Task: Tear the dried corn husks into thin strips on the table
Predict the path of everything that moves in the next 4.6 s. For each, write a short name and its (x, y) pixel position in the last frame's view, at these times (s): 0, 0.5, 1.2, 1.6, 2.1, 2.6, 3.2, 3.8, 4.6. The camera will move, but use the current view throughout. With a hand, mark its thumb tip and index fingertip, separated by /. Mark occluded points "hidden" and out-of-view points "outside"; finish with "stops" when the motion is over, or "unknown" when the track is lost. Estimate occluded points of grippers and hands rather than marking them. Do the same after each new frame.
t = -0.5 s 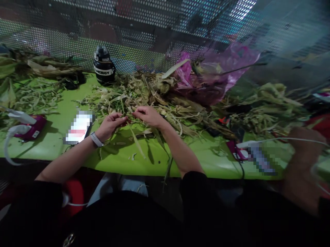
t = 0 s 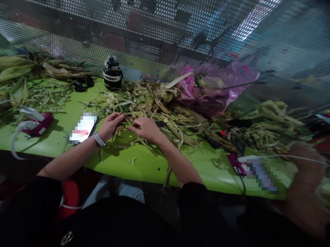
long pale green corn husk strip: (126, 124) (119, 129) (118, 134) (119, 133) (118, 127) (122, 124) (127, 123) (132, 120) (132, 123)
left hand: (126, 116)/(123, 118) (124, 115)/(122, 116) (127, 118)/(128, 119) (124, 115)/(125, 116) (120, 111)/(122, 115) (125, 114)/(125, 119) (127, 118)/(125, 120) (132, 123)/(129, 128) (136, 134)/(132, 141)
right hand: (130, 124)/(135, 127) (121, 130)/(124, 132) (119, 141)/(120, 142) (120, 139)/(121, 141) (123, 130)/(126, 131) (130, 121)/(131, 125) (133, 121)/(135, 125) (133, 114)/(134, 117) (126, 122)/(128, 122)

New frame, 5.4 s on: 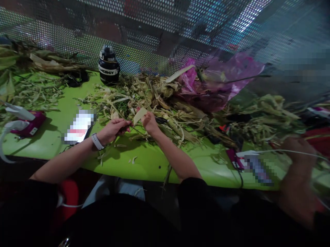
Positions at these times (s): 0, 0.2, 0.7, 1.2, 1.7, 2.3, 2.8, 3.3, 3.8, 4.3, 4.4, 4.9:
long pale green corn husk strip: (135, 121) (133, 120) (122, 126) (122, 125) (122, 129) (130, 119) (133, 118) (120, 113) (118, 117) (129, 117) (128, 117) (131, 116)
left hand: (132, 122)/(131, 127) (128, 118)/(130, 121) (123, 114)/(125, 115) (123, 113)/(123, 112) (124, 114)/(122, 114) (132, 122)/(132, 119) (132, 121)/(131, 121) (121, 109)/(122, 110) (122, 110)/(120, 106) (126, 121)/(128, 116) (123, 118)/(126, 115) (128, 117)/(126, 114)
right hand: (135, 108)/(137, 119) (139, 106)/(140, 113) (119, 131)/(126, 135) (120, 133)/(126, 136) (120, 134)/(127, 137) (133, 111)/(132, 114) (135, 111)/(136, 113) (165, 96)/(165, 96) (119, 128)/(120, 129) (132, 117)/(135, 119) stops

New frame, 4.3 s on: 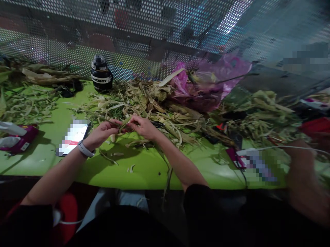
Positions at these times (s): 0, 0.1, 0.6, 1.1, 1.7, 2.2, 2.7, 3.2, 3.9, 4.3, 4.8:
long pale green corn husk strip: (123, 125) (122, 125) (125, 124) (112, 116) (127, 131) (126, 126) (119, 128) (129, 127) (126, 121) (126, 120) (122, 129)
left hand: (120, 130)/(122, 124) (117, 127)/(120, 123) (122, 125)/(121, 123) (113, 116)/(109, 115) (124, 139)/(126, 136) (125, 130)/(122, 124) (118, 123)/(118, 120) (124, 133)/(125, 131) (117, 122)/(115, 123) (120, 127)/(120, 125) (123, 131)/(118, 125)
right hand: (126, 125)/(129, 127) (125, 126)/(129, 129) (125, 126)/(130, 129) (126, 126)/(129, 108) (128, 122)/(130, 126) (128, 118)/(131, 123) (126, 128)/(122, 114) (127, 122)/(129, 124) (143, 115)/(136, 112) (143, 112)/(132, 121) (123, 131)/(127, 141)

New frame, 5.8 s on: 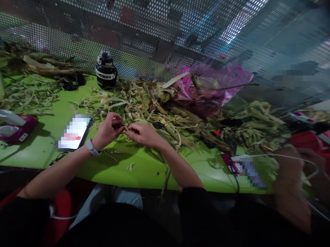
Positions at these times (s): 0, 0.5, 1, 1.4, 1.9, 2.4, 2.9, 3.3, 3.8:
long pale green corn husk strip: (125, 129) (127, 125) (131, 128) (133, 129) (132, 140) (131, 125) stops
left hand: (125, 128)/(121, 122) (128, 129)/(119, 123) (131, 136)/(126, 129) (134, 145)/(132, 139) (136, 150)/(134, 149) (131, 131)/(130, 130) (133, 135)/(134, 133) (133, 134)/(133, 134) (130, 127)/(127, 127)
right hand: (126, 132)/(128, 134) (129, 127)/(129, 123) (128, 123)/(133, 124) (131, 120)/(132, 123) (132, 115)/(131, 116) (133, 123)/(131, 121) (127, 127)/(132, 127) (133, 117)/(133, 125) (133, 120)/(135, 129)

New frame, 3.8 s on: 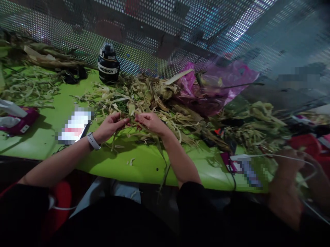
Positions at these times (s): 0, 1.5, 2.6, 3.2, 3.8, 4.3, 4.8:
long pale green corn husk strip: (131, 118) (129, 122) (129, 125) (131, 127) (130, 122) (125, 121) (119, 123)
left hand: (131, 122)/(128, 121) (133, 128)/(130, 130) (133, 128)/(130, 138) (132, 125)/(133, 136) (130, 119)/(131, 122) (127, 116)/(127, 119) (123, 110)/(125, 111)
right hand: (135, 115)/(136, 124) (131, 123)/(132, 120) (129, 120)/(126, 122) (131, 115)/(128, 119) (152, 103)/(150, 102) (123, 129)/(126, 132) (120, 132)/(127, 137)

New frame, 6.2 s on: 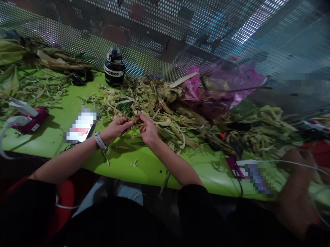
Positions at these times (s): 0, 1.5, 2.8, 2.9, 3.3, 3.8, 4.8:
long pale green corn husk strip: (137, 121) (136, 129) (129, 129) (128, 130) (127, 131) (136, 123) (137, 133)
left hand: (137, 122)/(129, 129) (137, 122)/(138, 133) (129, 115)/(133, 115) (129, 116)/(132, 116) (130, 116)/(132, 118) (135, 122)/(134, 125) (140, 133)/(136, 135)
right hand: (139, 115)/(136, 117) (137, 121)/(139, 130) (125, 126)/(128, 133) (124, 128)/(127, 135) (123, 132)/(128, 138) (139, 122)/(139, 133) (139, 124)/(142, 135)

